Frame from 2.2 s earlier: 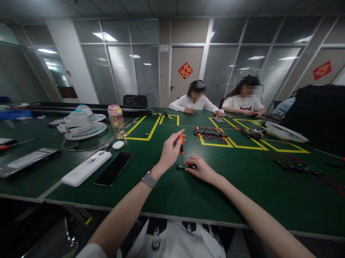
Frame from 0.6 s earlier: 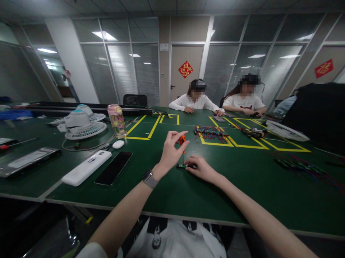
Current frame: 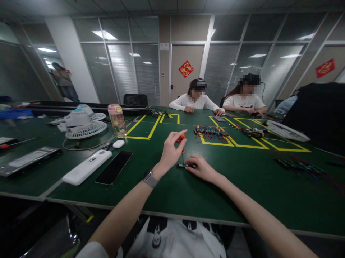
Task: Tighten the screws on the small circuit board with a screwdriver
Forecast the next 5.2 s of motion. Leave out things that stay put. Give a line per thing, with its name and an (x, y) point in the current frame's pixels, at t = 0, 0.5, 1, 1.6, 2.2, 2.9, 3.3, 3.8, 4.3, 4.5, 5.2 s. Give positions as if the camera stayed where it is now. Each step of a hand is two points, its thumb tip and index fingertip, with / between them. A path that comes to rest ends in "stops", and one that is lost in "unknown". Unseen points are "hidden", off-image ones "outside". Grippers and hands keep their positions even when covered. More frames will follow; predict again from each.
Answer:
left hand: (184, 139)/(188, 131) (185, 139)/(189, 131) (184, 139)/(188, 130) (185, 140)/(189, 132) (186, 139)/(188, 132) (184, 138)/(186, 133) (185, 138)/(187, 132) (184, 138)/(188, 131) (188, 142)/(188, 134) (186, 143)/(191, 133) (188, 145)/(192, 135)

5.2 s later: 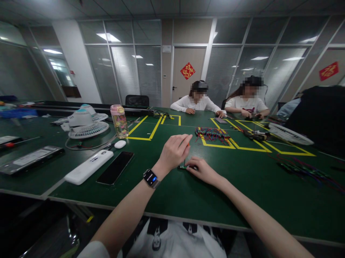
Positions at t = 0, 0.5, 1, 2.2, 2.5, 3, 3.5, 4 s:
left hand: (190, 147)/(193, 136) (189, 146)/(194, 135) (190, 148)/(195, 138) (187, 141)/(187, 134) (180, 137)/(183, 130) (184, 139)/(186, 133) (188, 142)/(191, 135) (186, 141)/(189, 132)

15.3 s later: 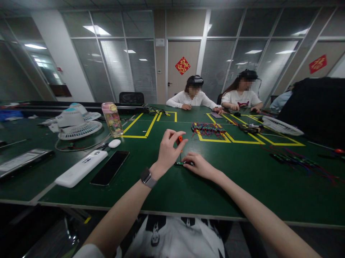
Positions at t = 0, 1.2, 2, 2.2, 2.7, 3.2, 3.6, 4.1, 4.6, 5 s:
left hand: (185, 140)/(185, 133) (179, 136)/(185, 127) (186, 142)/(186, 132) (183, 140)/(189, 130) (179, 135)/(183, 126) (182, 136)/(185, 129) (181, 137)/(184, 128) (184, 141)/(185, 129) (185, 139)/(185, 130) (181, 136)/(184, 129)

